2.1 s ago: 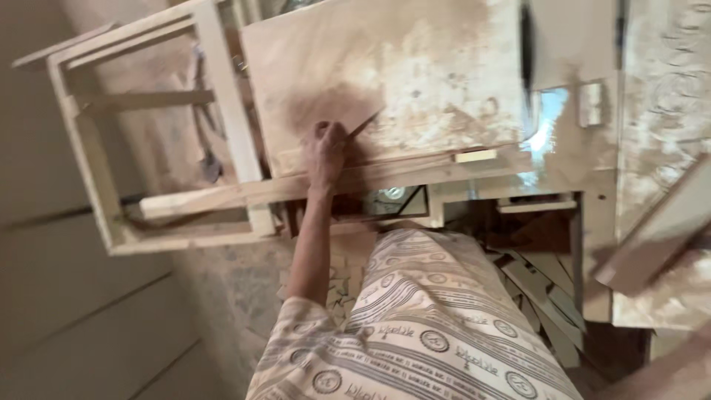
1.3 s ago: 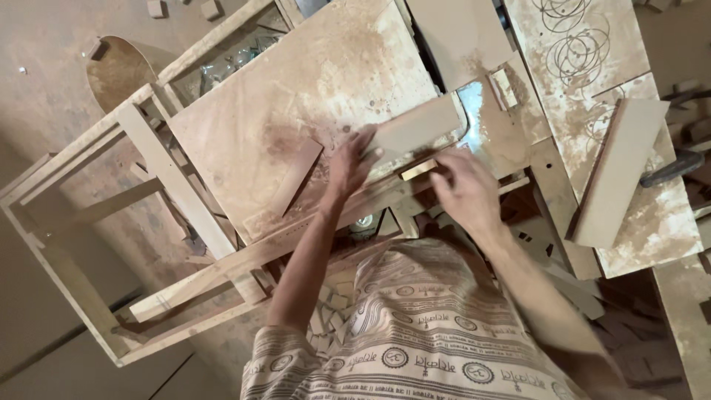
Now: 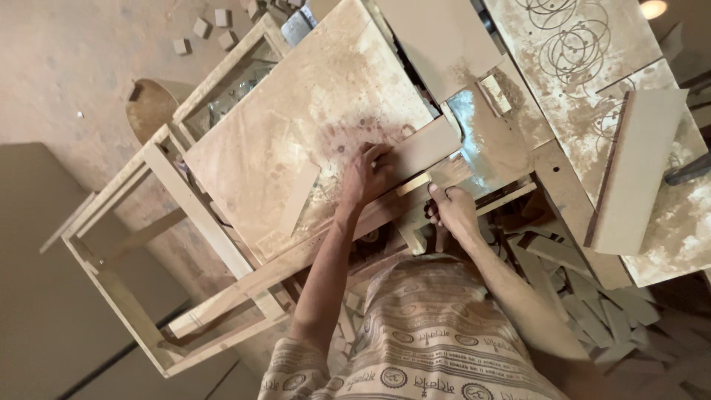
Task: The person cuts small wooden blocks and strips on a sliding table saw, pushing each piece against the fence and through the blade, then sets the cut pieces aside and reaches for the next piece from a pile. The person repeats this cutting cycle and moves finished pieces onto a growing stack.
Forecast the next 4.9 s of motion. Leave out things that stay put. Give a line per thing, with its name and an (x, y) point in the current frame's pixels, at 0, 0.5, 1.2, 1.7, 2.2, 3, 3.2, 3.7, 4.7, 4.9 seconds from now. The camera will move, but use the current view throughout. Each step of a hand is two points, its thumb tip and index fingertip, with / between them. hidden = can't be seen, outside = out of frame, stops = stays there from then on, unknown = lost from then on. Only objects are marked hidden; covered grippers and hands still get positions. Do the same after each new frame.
wooden plank with pointed end: (422, 149) (410, 134) (376, 80) (416, 151) (452, 129) (405, 103) (431, 135) (462, 121) (421, 93) (401, 69)
sliding saw table with fence: (311, 139) (306, 121) (275, 68) (308, 139) (309, 145) (283, 112) (300, 141) (301, 147) (284, 116) (266, 91)
small square wooden block: hidden hidden hidden hidden hidden hidden hidden hidden (447, 67) (434, 44)
left hand: (390, 168)/(387, 146) (383, 150)/(378, 133) (347, 91)/(337, 86) (381, 170)/(373, 161) (417, 157)/(410, 148) (387, 117)/(387, 107) (407, 157)/(402, 147) (428, 154)/(429, 139) (409, 111)/(408, 104) (390, 82)/(390, 77)
right hand: (431, 185)/(431, 206) (422, 170)/(425, 192) (387, 113)/(392, 139) (436, 182)/(434, 204) (435, 179)/(434, 202) (407, 142)/(409, 164) (432, 175)/(434, 198) (435, 179)/(432, 199) (407, 138)/(406, 158) (387, 111)/(388, 134)

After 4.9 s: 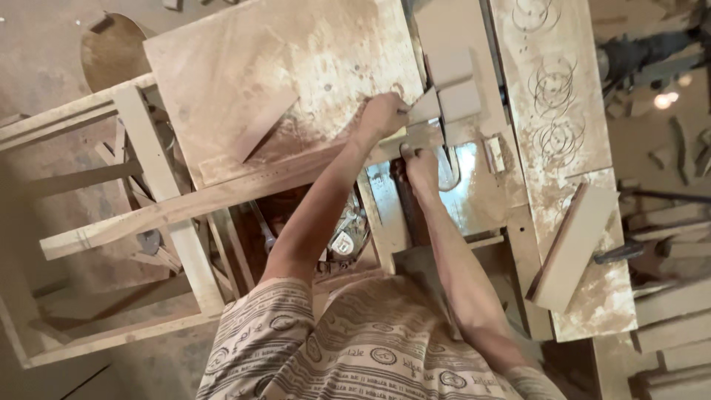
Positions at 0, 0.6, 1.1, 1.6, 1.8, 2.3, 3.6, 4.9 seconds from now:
thin wooden push stick: (264, 126) (264, 126) (264, 126) (264, 126) (238, 196) hidden (253, 182) (253, 182)
wooden plank with pointed end: (424, 108) (444, 181) (461, 181) (491, 102) outside (636, 206) hidden hidden
long wooden plank: (574, 247) (574, 247) (574, 247) (574, 247) (574, 247) (574, 247) (463, 221) (414, 184)
sliding saw table with fence: (287, 80) (304, 144) (306, 149) (306, 149) (306, 149) (306, 149) (306, 149) (313, 138)
small square wooden block: (450, 64) (450, 64) (450, 64) (450, 64) outside hidden hidden hidden
small square wooden block: (459, 100) (459, 100) (459, 100) (459, 100) outside hidden hidden hidden
left hand: (412, 116)/(411, 111) (428, 195)/(433, 183) (420, 190)/(423, 180) (320, 207)/(316, 194) (314, 200)/(303, 182) (301, 196)/(293, 179) (386, 197)/(382, 169) (378, 194)/(378, 173)
right hand: (401, 139)/(395, 159) (467, 195)/(476, 200) (467, 186)/(477, 169) (501, 102)/(504, 86) outside (655, 203)/(658, 209) (485, 254)/(492, 220) (409, 219)/(402, 238)

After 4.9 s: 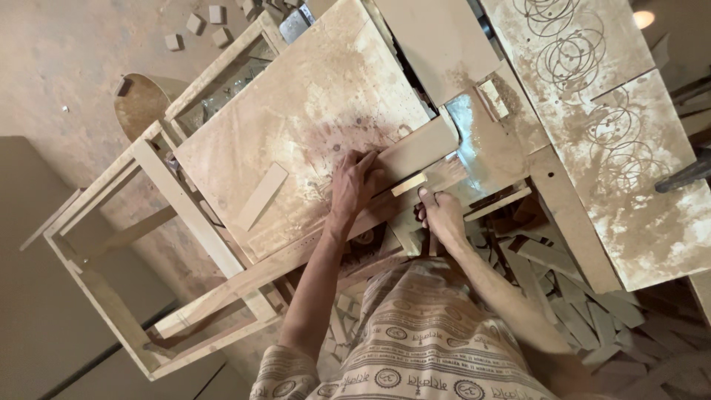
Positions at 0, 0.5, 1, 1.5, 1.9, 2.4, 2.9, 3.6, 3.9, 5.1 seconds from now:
long wooden plank: (413, 151) (372, 89) (404, 153) (437, 131) (376, 74) (408, 154) (447, 125) (420, 129) (426, 151) (455, 141)
sliding saw table with fence: (306, 133) (269, 71) (303, 128) (298, 129) (261, 66) (300, 135) (296, 131) (291, 126) (302, 143) (305, 153)
small square wooden block: hidden hidden hidden hidden (411, 49) (391, 38) stops
left hand: (380, 172)/(375, 151) (340, 103)/(339, 86) (363, 180)/(359, 158) (395, 159)/(390, 136) (358, 88)/(340, 77) (383, 166)/(375, 149) (413, 146)/(404, 132) (407, 135)/(398, 122) (415, 158)/(405, 141) (428, 162)/(428, 135)
right hand: (422, 188)/(420, 210) (382, 122)/(385, 145) (423, 183)/(423, 204) (419, 181)/(419, 204) (377, 111)/(384, 125) (425, 183)/(427, 202) (419, 178)/(420, 200) (417, 171)/(422, 193) (432, 189)/(442, 203) (474, 132)/(488, 117)

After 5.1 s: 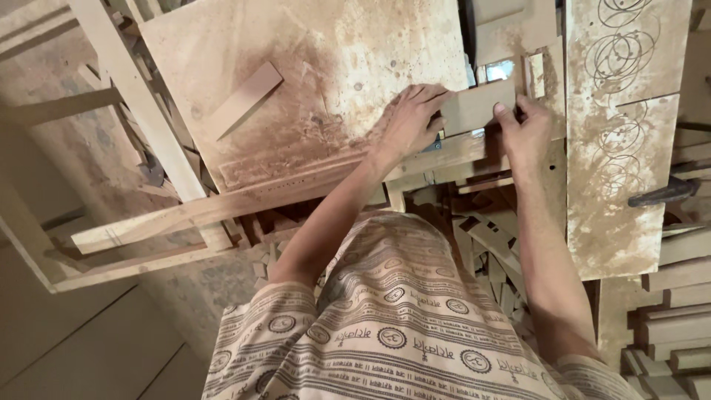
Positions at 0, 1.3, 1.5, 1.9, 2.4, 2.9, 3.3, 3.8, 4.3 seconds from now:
thin wooden push stick: (243, 101) (243, 101) (243, 101) (243, 101) (211, 118) outside outside outside (523, 13)
long wooden plank: (478, 108) (454, 40) (451, 12) (468, 93) (470, 99) (473, 103) (477, 103) (476, 101) (479, 110)
sliding saw table with fence: (311, 72) (288, 4) outside (316, 52) (310, 68) stops
small square wooden block: (498, 9) (498, 9) (498, 9) (498, 9) (498, 9) (498, 9) outside hidden hidden
small square wooden block: hidden (498, 25) outside outside outside outside outside hidden hidden
left hand: (441, 123)/(450, 93) (433, 111)/(450, 39) (433, 85)/(449, 9) (446, 157)/(442, 122) (473, 120)/(483, 81) (460, 166)/(474, 102) (457, 166)/(472, 103) (464, 164)/(476, 104) (460, 117)/(474, 98)
right hand: (497, 105)/(514, 93) (541, 126)/(549, 98) (546, 134)/(557, 106) (473, 101)/(464, 80) (251, 96)/(236, 75) outside outside outside outside

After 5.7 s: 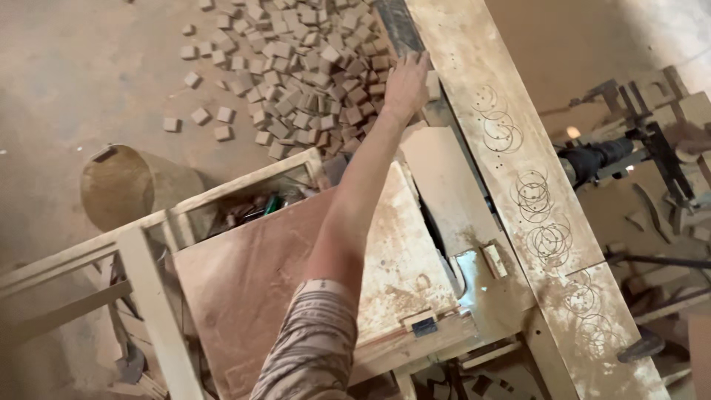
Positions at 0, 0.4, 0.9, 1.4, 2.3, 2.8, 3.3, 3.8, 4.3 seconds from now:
thin wooden push stick: hidden outside outside (619, 387) outside outside outside outside outside
left hand: (425, 79)/(428, 44) (452, 107)/(445, 95) unknown

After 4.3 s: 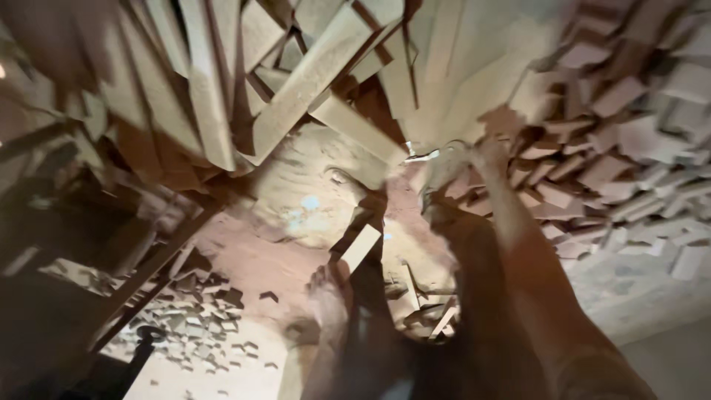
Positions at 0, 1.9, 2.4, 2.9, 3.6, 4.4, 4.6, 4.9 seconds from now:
thin wooden push stick: (359, 250) (336, 261) (339, 262) (342, 263) (298, 319) outside outside outside
bunch of wooden planks: hidden (205, 35) (279, 91) (290, 142) (320, 284) outside outside outside
left hand: (345, 264)/(333, 256) (324, 275)/(318, 273) (331, 277)/(321, 279) (331, 277)/(321, 275) (309, 338)/(312, 322) outside outside outside
right hand: (459, 143)/(475, 142) (201, 84)/(186, 37) (278, 113)/(251, 95) (401, 179)/(428, 156) (339, 354)/(355, 270) outside outside outside

